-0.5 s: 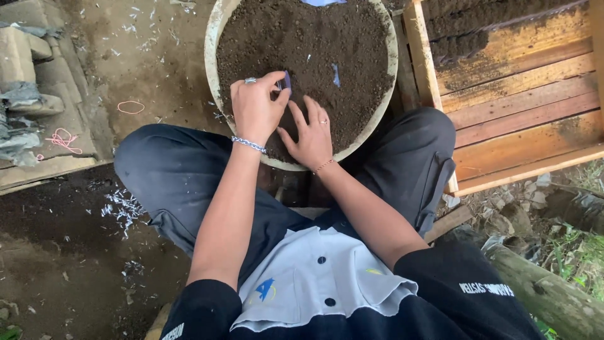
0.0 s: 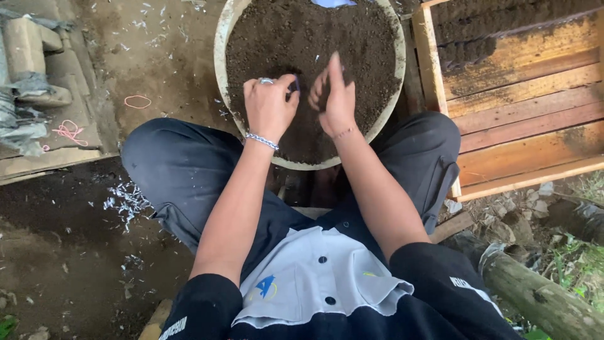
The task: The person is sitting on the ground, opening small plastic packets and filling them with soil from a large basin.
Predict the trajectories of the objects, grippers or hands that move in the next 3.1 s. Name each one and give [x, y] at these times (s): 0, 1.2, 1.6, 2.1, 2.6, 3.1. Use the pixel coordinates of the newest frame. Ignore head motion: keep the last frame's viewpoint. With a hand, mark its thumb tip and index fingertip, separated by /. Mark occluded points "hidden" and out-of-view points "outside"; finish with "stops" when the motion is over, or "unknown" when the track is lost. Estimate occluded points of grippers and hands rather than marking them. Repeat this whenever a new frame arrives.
small purple plastic packet: [293, 86] [304, 85] [300, 89] [291, 84] [283, 74] [297, 84]
left hand: [294, 93]/[295, 81] [317, 102]/[315, 77] [320, 99]/[319, 83] [305, 94]/[301, 72] [299, 82]/[293, 66] [310, 93]/[308, 73]
right hand: [334, 54]/[327, 87] [308, 96]/[309, 64] [308, 79]/[311, 89] [304, 76]/[295, 58] [300, 130]/[291, 115] [345, 34]/[332, 39]

